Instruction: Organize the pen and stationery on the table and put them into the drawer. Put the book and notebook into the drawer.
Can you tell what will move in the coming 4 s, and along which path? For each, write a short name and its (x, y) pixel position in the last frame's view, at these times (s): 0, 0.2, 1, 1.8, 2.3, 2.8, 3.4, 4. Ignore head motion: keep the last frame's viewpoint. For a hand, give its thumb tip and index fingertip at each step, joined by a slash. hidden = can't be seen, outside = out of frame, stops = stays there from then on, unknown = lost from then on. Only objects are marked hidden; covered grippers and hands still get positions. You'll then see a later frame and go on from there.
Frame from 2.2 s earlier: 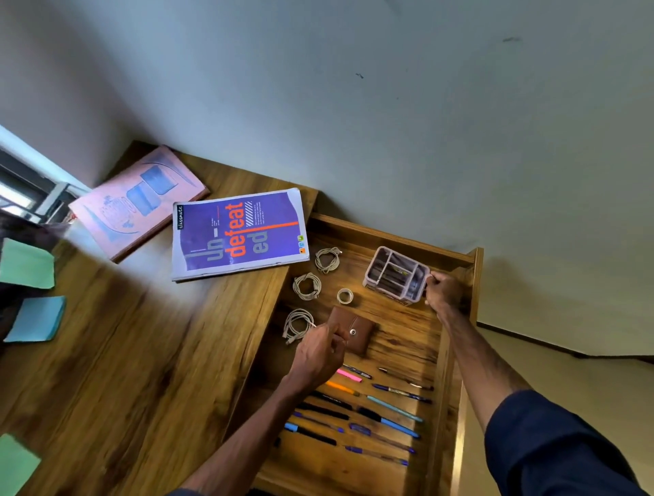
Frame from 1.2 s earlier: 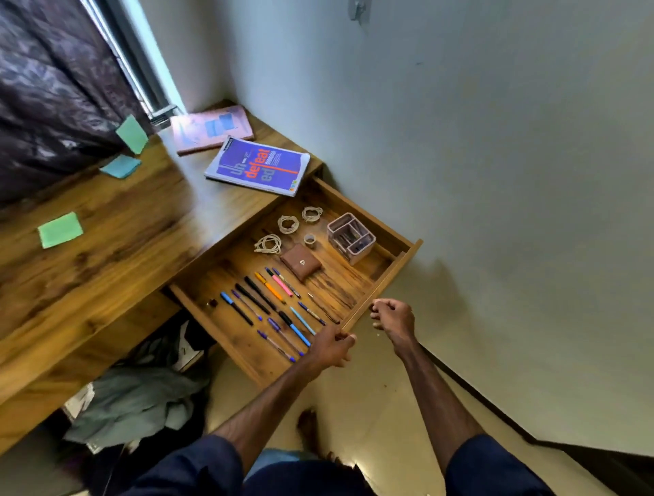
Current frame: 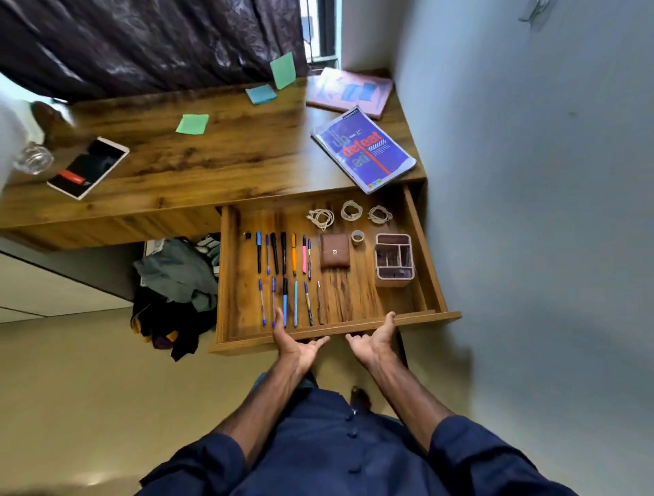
wooden drawer with pens and stationery: (327, 271) (324, 254) (323, 217) (315, 208) (322, 204) stops
wide wooden drawer: (118, 231) (118, 231) (118, 231) (118, 231) (118, 231) (118, 231) (97, 225) (96, 231)
left hand: (286, 302)/(290, 325) (268, 292)/(292, 316) (254, 215)/(273, 230) (259, 202)/(276, 204) (248, 199)/(265, 205) (189, 198)/(204, 202) (96, 228)/(125, 232) (100, 236)/(127, 241)
right hand: (390, 307)/(366, 328) (376, 297)/(365, 308) (352, 210)/(347, 220) (346, 189)/(336, 191) (282, 188)/(273, 193) (233, 178)/(225, 180) (191, 215)/(172, 218) (202, 225)/(182, 224)

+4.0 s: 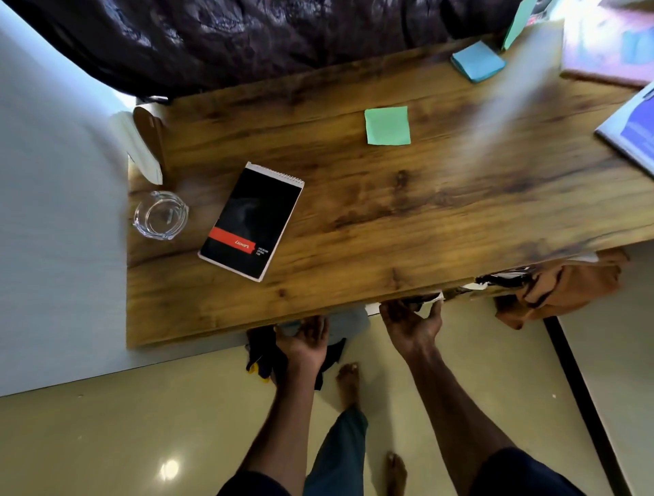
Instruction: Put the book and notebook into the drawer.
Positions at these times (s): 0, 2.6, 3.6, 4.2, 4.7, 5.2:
wide wooden drawer: (286, 322) (353, 473) (353, 460) stops
purple 'undefeated' notebook: (634, 128) (634, 128) (634, 128) (634, 128) (634, 128) outside
left hand: (279, 320)/(309, 318) outside (590, 489)/(573, 481) outside outside outside/(653, 176)
right hand: (436, 296)/(404, 296) outside (642, 483)/(618, 480) outside outside outside

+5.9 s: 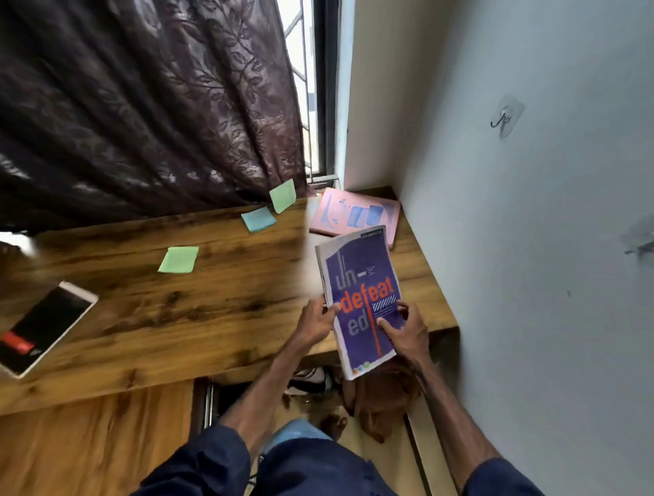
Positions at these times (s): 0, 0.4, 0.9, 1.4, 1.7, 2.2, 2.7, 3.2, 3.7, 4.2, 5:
purple 'undefeated' notebook: (362, 301) (293, 407) outside outside outside outside outside outside stops
left hand: (340, 304)/(341, 304) (251, 405)/(256, 403) outside outside outside outside outside outside outside (309, 472)/(319, 468) (320, 259)/(323, 251)
right hand: (378, 322)/(396, 307) (327, 439)/(330, 421) outside outside outside outside outside outside outside/(205, 493) (348, 485)/(352, 471) (364, 270)/(367, 259)

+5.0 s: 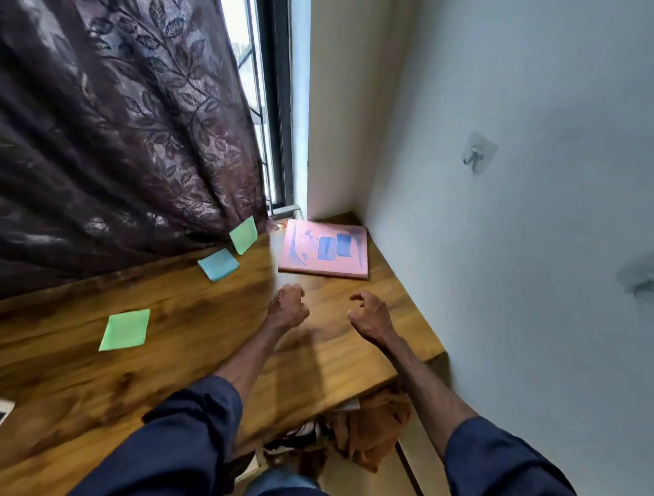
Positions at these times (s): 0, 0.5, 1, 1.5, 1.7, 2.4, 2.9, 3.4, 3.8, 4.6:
pink book: (324, 248) (324, 249) (325, 253) (311, 273) (312, 275) (317, 313) (299, 427) outside outside outside
left hand: (300, 306)/(301, 296) (307, 281)/(288, 262) (311, 282)/(287, 257) (309, 301)/(281, 274) (311, 294)/(281, 277) (292, 315)/(290, 307) (257, 475)/(244, 444) outside outside outside
right hand: (351, 315)/(352, 301) (342, 285)/(354, 268) (332, 286)/(348, 283) (334, 291)/(343, 284) (329, 295)/(351, 288) (342, 339)/(347, 331) (340, 474)/(345, 446) outside outside outside

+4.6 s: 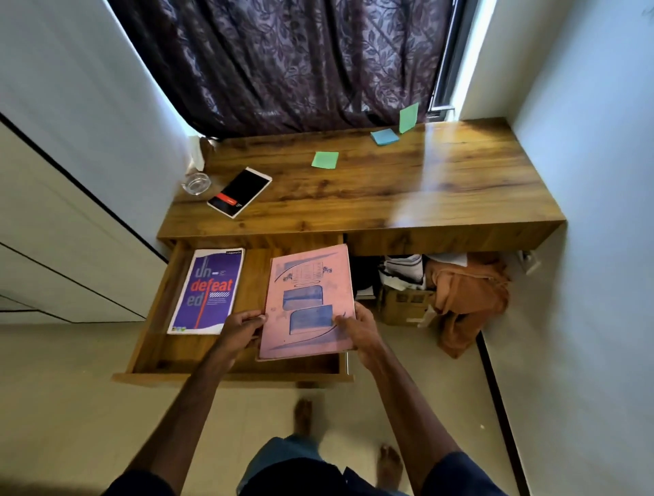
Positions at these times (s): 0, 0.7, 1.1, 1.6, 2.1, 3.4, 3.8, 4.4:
pink book: (308, 302) (271, 298) (270, 275) (272, 279) (269, 283) stops
left hand: (265, 317)/(264, 314) (236, 305)/(236, 304) (239, 288)/(239, 280) (239, 303)/(242, 288) (238, 315)/(242, 297) (232, 326)/(238, 297) (230, 329)/(236, 301) (295, 311)/(297, 306)
right hand: (333, 316)/(336, 307) (283, 308)/(286, 313) (278, 286)/(286, 290) (276, 320)/(291, 309) (268, 307)/(283, 301) (265, 320)/(282, 305) (271, 330)/(282, 310) (317, 296)/(318, 286)

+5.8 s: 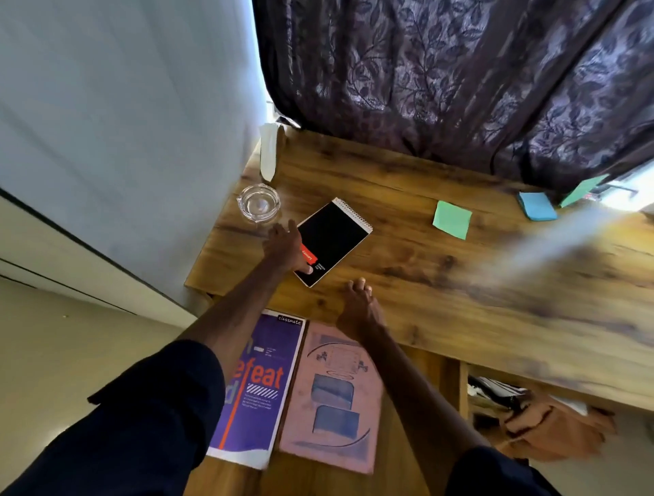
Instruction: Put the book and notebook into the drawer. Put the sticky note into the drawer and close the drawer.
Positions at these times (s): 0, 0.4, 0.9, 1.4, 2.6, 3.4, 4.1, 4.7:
black spiral notepad with red stripe: (327, 241) (336, 280) (352, 323) (383, 442) (423, 412) (425, 419) (433, 436) (433, 436)
left hand: (312, 273)/(289, 223) (322, 309)/(299, 275) (336, 344)/(318, 333) (359, 420)/(354, 434) (384, 443)/(385, 421) (380, 460)/(388, 432) outside outside
right hand: (340, 315)/(350, 281) (352, 329)/(355, 311) (364, 364)/(366, 366) (401, 485)/(392, 472) (420, 467)/(430, 465) (408, 486)/(430, 459) outside outside

